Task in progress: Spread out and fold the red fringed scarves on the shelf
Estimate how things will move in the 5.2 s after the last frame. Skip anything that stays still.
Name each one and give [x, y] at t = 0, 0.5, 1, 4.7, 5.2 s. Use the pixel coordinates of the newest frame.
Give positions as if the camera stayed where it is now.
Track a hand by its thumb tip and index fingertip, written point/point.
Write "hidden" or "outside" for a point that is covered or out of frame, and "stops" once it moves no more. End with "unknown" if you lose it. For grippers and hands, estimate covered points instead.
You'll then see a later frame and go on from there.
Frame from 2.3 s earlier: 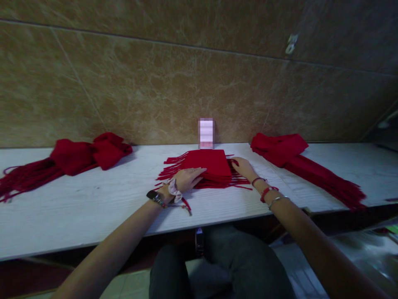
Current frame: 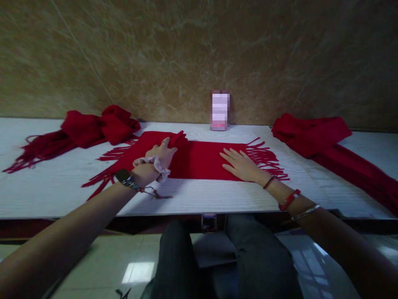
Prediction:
red fringed scarf: [187, 159] [171, 158] [169, 164] [163, 169] [158, 170]
right hand: [223, 166]/[219, 155] [245, 166]/[238, 155] [244, 169]/[237, 157] [252, 172]/[245, 159] [235, 169]/[231, 154]

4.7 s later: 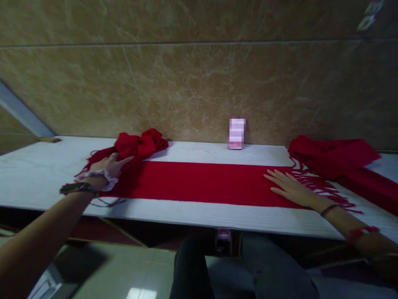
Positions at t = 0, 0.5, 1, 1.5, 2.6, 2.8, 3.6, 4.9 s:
red fringed scarf: [187, 181] [182, 182] [183, 181] [188, 181] [193, 172] [192, 176] stops
left hand: [124, 167]/[131, 158] [156, 166]/[154, 157] [162, 170]/[164, 161] [182, 168]/[181, 162] [172, 159]/[177, 158] [169, 179]/[171, 177] [164, 169]/[177, 165] [165, 175]/[180, 171]
right hand: [270, 189]/[262, 176] [253, 185]/[248, 170] [231, 178]/[227, 169] [259, 169]/[258, 167] [282, 171]/[279, 169] [296, 189]/[284, 184] [296, 192]/[281, 186] [304, 188]/[284, 184]

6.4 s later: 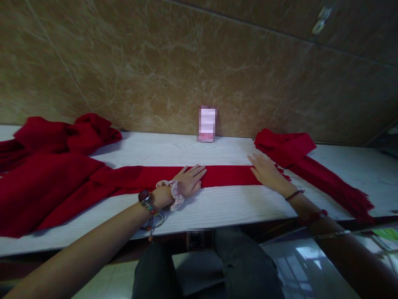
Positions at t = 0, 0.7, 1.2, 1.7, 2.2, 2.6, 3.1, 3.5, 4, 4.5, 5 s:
red fringed scarf: [155, 177] [152, 177] [153, 177] [151, 177] [149, 177] [151, 177] [152, 178] [165, 180] [145, 187] stops
left hand: [198, 183]/[205, 172] [199, 183]/[205, 172] [199, 183]/[207, 172] [199, 183]/[207, 172] [200, 183]/[206, 172] [202, 185]/[204, 169] [204, 186]/[205, 170] [161, 182]/[167, 167] [85, 173]/[92, 160] [97, 172]/[109, 168] [85, 186]/[88, 178]
right hand: [250, 168]/[246, 158] [240, 170]/[239, 160] [248, 171]/[253, 163] [251, 172]/[254, 165] [236, 176]/[233, 167] [214, 176]/[212, 163] [254, 169]/[252, 160] [209, 178]/[206, 167] [228, 180]/[224, 169] [187, 186]/[180, 178] [196, 187]/[185, 185]

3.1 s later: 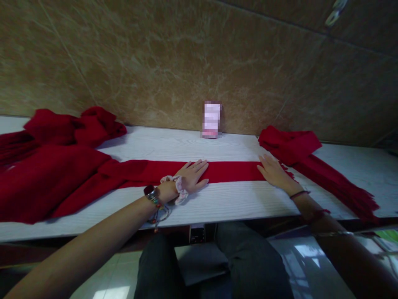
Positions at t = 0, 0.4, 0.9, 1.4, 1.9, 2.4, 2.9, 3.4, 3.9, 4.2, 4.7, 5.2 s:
red fringed scarf: [155, 172] [169, 175] [149, 181] [151, 180] [151, 182] [151, 178] [151, 181] [148, 182] [149, 182] [131, 180] [136, 177] [139, 177]
left hand: [207, 181]/[208, 165] [165, 176]/[171, 162] [91, 165]/[97, 153] [102, 165]/[114, 161] [92, 178]/[94, 170] [100, 163]/[113, 156] [71, 178]/[94, 176] [105, 189]/[124, 186] [109, 194]/[136, 182] [175, 183]/[180, 170] [178, 178]/[181, 164] [182, 182]/[184, 166]
right hand: [257, 166]/[256, 157] [213, 174]/[209, 163] [231, 176]/[227, 166] [191, 181]/[184, 173] [199, 182]/[188, 180] [205, 178]/[186, 178] [204, 188]/[188, 188] [207, 184]/[188, 186] [203, 192]/[187, 194] [194, 185]/[185, 171] [200, 179]/[197, 164] [265, 172]/[260, 164]

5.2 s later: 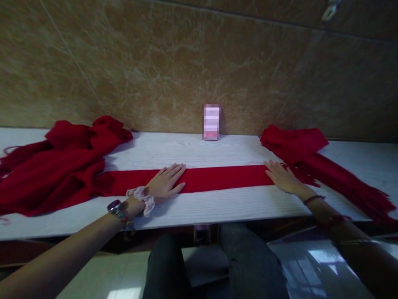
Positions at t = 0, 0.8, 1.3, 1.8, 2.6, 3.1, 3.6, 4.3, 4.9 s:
red fringed scarf: [144, 179] [147, 179] [148, 178] [143, 180] [142, 181] [136, 180] [135, 183] stops
left hand: [184, 184]/[186, 169] [197, 179]/[199, 169] [196, 179]/[198, 168] [197, 179]/[199, 168] [197, 184]/[200, 171] [174, 187]/[183, 183] [178, 187]/[180, 187] [175, 193]/[180, 192] [185, 187]/[189, 181]
right hand: [268, 173]/[263, 164] [249, 180]/[242, 169] [254, 171]/[248, 163] [227, 175]/[223, 164] [219, 179]/[213, 169] [207, 194]/[198, 185] [207, 185]/[201, 185] [209, 188]/[201, 187] [204, 192]/[195, 185]

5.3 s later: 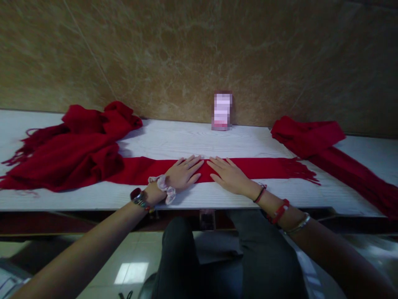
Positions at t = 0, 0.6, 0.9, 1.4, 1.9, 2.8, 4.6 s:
red fringed scarf: [150, 169] [150, 168] [153, 170] [152, 170] [146, 165] [147, 164] [172, 163]
left hand: [200, 175]/[203, 163] [204, 170]/[207, 159] [219, 172]/[220, 161] [218, 171]/[221, 161] [233, 157]/[231, 153] [230, 154]/[225, 153] [274, 150]/[272, 149]
right hand: [211, 176]/[206, 163] [253, 160]/[250, 150] [232, 170]/[226, 159] [271, 159]/[267, 150] [242, 179]/[234, 174] [235, 170]/[231, 171] [287, 165]/[275, 155]

